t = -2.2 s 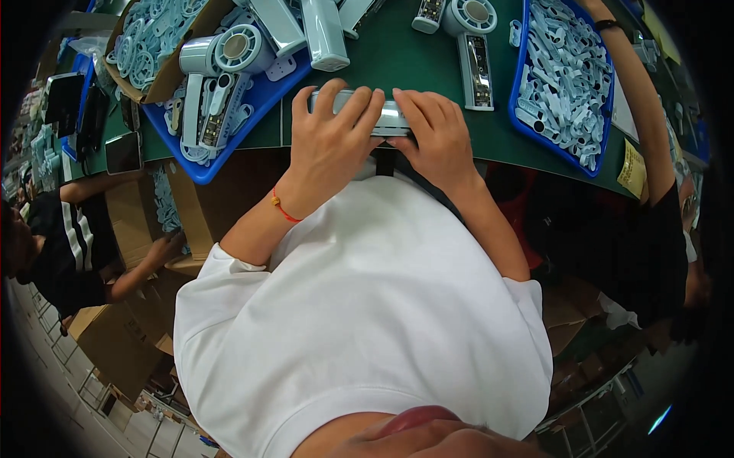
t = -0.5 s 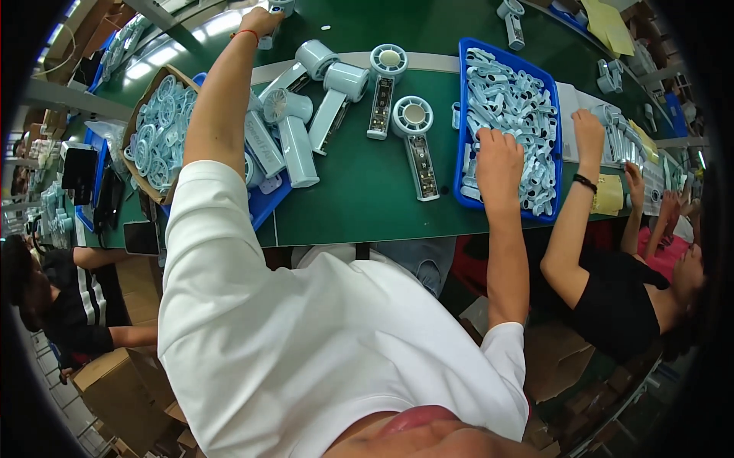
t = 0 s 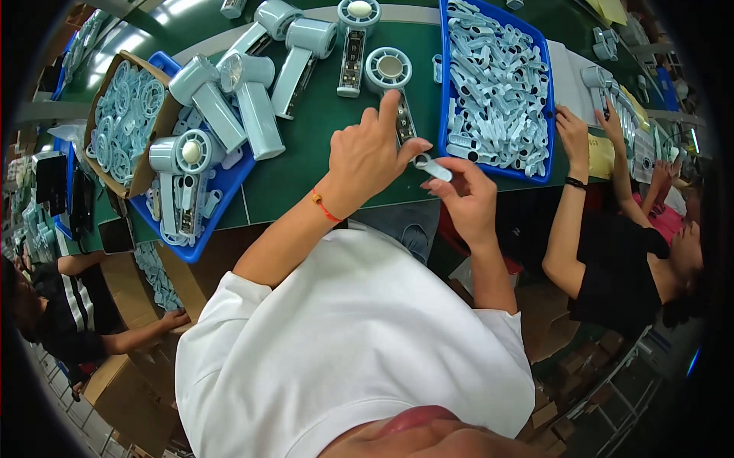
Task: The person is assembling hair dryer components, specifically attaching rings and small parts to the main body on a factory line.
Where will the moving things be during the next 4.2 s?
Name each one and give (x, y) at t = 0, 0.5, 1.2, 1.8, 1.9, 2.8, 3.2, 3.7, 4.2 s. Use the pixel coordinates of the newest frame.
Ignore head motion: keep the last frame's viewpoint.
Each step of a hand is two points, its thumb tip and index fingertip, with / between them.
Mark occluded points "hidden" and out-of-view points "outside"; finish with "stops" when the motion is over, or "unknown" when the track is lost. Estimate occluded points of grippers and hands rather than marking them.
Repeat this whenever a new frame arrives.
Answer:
light blue dryer body: (396, 97) (417, 113) (368, 146) (375, 146) (377, 146) (374, 146) (398, 162) (357, 156) (351, 158)
small blue handle cover plate: (432, 167) (416, 182) (382, 174) (383, 176) (384, 177) (376, 171) hidden hidden hidden
left hand: (427, 146)/(390, 97) (403, 147)/(381, 97) (390, 206)/(346, 134) (385, 197)/(351, 135) (385, 198)/(352, 136) (378, 194)/(363, 150) (355, 200)/(346, 144) (377, 264)/(395, 277) (353, 177)/(359, 143)
right hand: (434, 180)/(435, 166) (428, 193)/(418, 170) (380, 182)/(384, 156) (383, 175)/(386, 168) (383, 173)/(387, 167) (374, 167)/(375, 166) (359, 193)/(361, 149) (341, 178)/(350, 139) (371, 187)/(370, 147)

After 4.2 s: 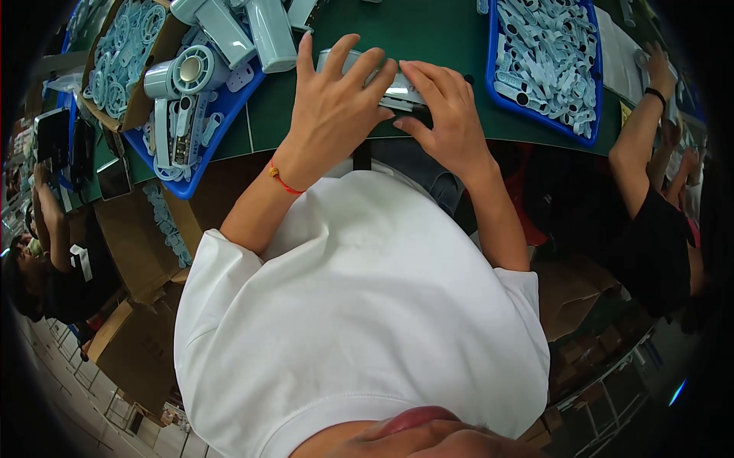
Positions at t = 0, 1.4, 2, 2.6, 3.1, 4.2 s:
light blue dryer body: (378, 82) (383, 79) (426, 35) outside outside hidden
light blue dryer body: outside outside outside outside outside (312, 68)
small blue handle cover plate: hidden hidden (444, 54) outside hidden hidden
left hand: (379, 106)/(389, 64) (385, 102)/(397, 64) (423, 98)/(392, 35) outside outside (341, 107)/(347, 70)
right hand: (400, 118)/(402, 70) (413, 108)/(411, 64) (446, 104)/(413, 60) (514, 63)/(534, 40) (528, 62)/(523, 36) (425, 85)/(425, 59)

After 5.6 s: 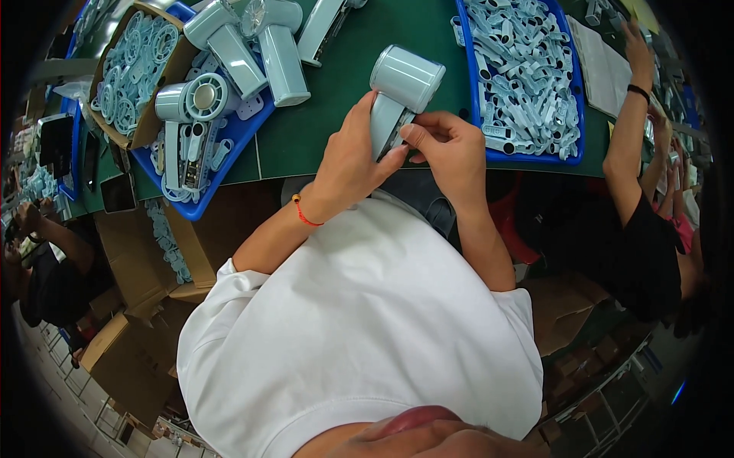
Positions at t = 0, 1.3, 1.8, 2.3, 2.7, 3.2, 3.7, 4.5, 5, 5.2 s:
light blue dryer body: (397, 102) (399, 100) (456, 131) (366, 121) (378, 118) (380, 119) (384, 119) (389, 77) outside outside
small blue handle cover plate: (403, 131) (402, 127) hidden hidden hidden hidden hidden (396, 100) outside hidden
left hand: (402, 152)/(372, 92) (403, 150)/(380, 95) (375, 150)/(355, 86) (407, 188)/(424, 181) (386, 140)/(394, 107) (388, 142)/(396, 108) (380, 124)/(389, 105) (413, 129)/(399, 83) outside outside
right hand: (403, 127)/(409, 122) (403, 121)/(412, 125) (387, 135)/(400, 97) (389, 131)/(376, 87) (402, 144)/(403, 104) (401, 145)/(406, 110) (407, 142)/(406, 108) (404, 150)/(415, 91) (490, 132)/(490, 106) (484, 128)/(482, 103)

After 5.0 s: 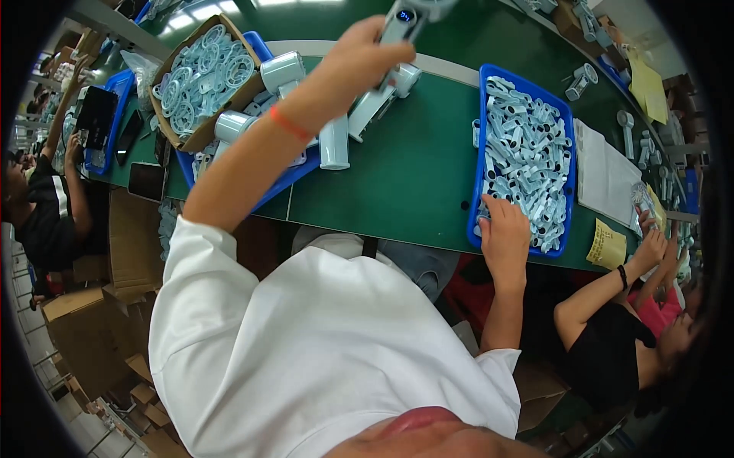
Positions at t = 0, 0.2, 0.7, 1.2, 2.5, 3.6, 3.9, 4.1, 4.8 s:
light blue dryer body: (404, 23) outside (376, 20) hidden hidden hidden hidden hidden hidden
light blue dryer body: (378, 101) (378, 101) (383, 96) (407, 129) (420, 188) (427, 190) (429, 189) (438, 188) (401, 205)
left hand: (417, 59)/(410, 48) outside (400, 86)/(391, 43) (406, 66)/(385, 23) (420, 241)/(402, 169) (409, 227)/(407, 177) (417, 230)/(421, 177) (403, 226)/(407, 167) (392, 231)/(413, 196)
right hand: (484, 220)/(487, 199) (479, 216)/(482, 195) (499, 206)/(502, 191) (431, 207)/(424, 201) (422, 211)/(430, 203) (420, 209)/(429, 210) (420, 219)/(420, 183) (407, 218)/(424, 183) (416, 224)/(424, 187)

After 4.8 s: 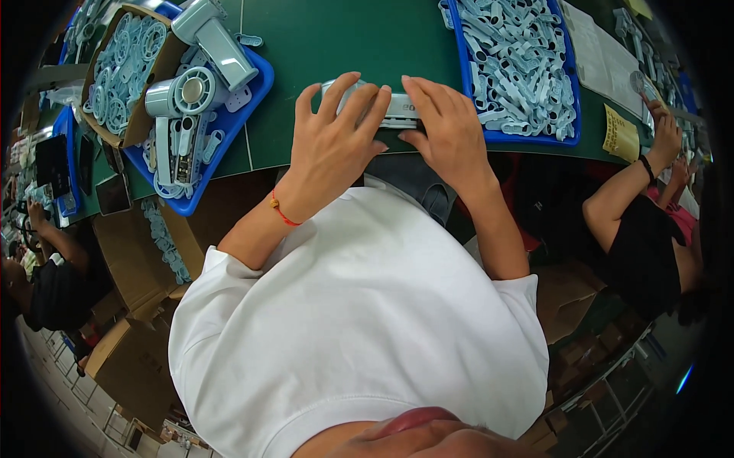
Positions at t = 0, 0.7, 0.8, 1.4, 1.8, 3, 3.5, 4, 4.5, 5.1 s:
light blue dryer body: (376, 105) (379, 104) (381, 105) (387, 92) (383, 67) hidden hidden hidden hidden hidden
light blue dryer body: (218, 42) (218, 42) (218, 42) (218, 42) (218, 42) (212, 27) (289, 44) (344, 90) (349, 88) (383, 82)
small blue handle cover plate: hidden hidden hidden hidden hidden hidden hidden (395, 92) (425, 110) (397, 117)
left hand: (377, 143)/(390, 95) (382, 127)/(391, 89) (380, 126)/(391, 88) (379, 112)/(350, 60) (412, 110)/(396, 78) (238, 47)/outside (286, 88)/(318, 40) (356, 117)/(347, 85) (354, 110)/(364, 87) (397, 145)/(358, 68)
right hand: (404, 130)/(402, 83) (406, 125)/(408, 89) (404, 127)/(407, 90) (399, 129)/(407, 90) (374, 155)/(393, 78) (465, 74)/(460, 62) (489, 58)/(490, 35) (402, 94)/(413, 75) (411, 105)/(409, 85) (393, 116)/(396, 92)

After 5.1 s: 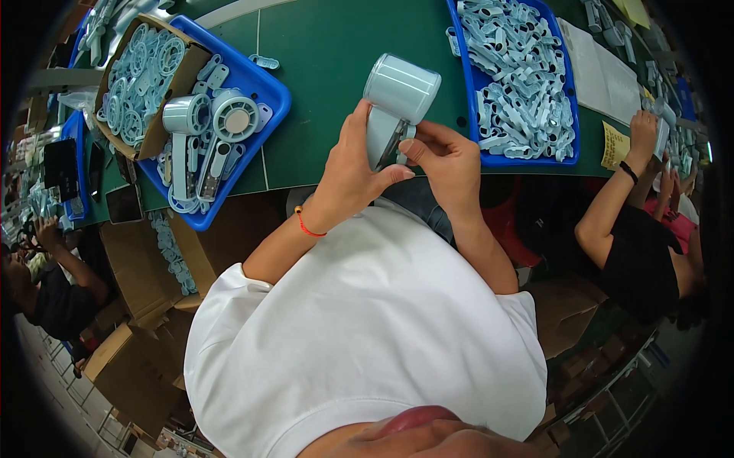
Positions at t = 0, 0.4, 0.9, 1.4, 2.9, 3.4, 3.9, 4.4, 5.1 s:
light blue dryer body: (393, 110) (391, 106) (392, 107) (394, 106) (409, 109) (432, 111) (360, 106) (366, 114) (370, 109)
left hand: (405, 170)/(370, 97) (402, 163)/(364, 95) (403, 159)/(366, 96) (405, 164)/(371, 98) (410, 153)/(398, 110) (398, 156)/(378, 87) (406, 210)/(429, 213) (374, 138)/(375, 99) (374, 133)/(378, 95)
right hand: (403, 144)/(405, 119) (403, 136)/(406, 119) (406, 129)/(409, 124) (405, 130)/(406, 123) (411, 125)/(408, 128) (383, 137)/(394, 88) (373, 117)/(376, 82) (395, 134)/(389, 94) (396, 131)/(389, 92)

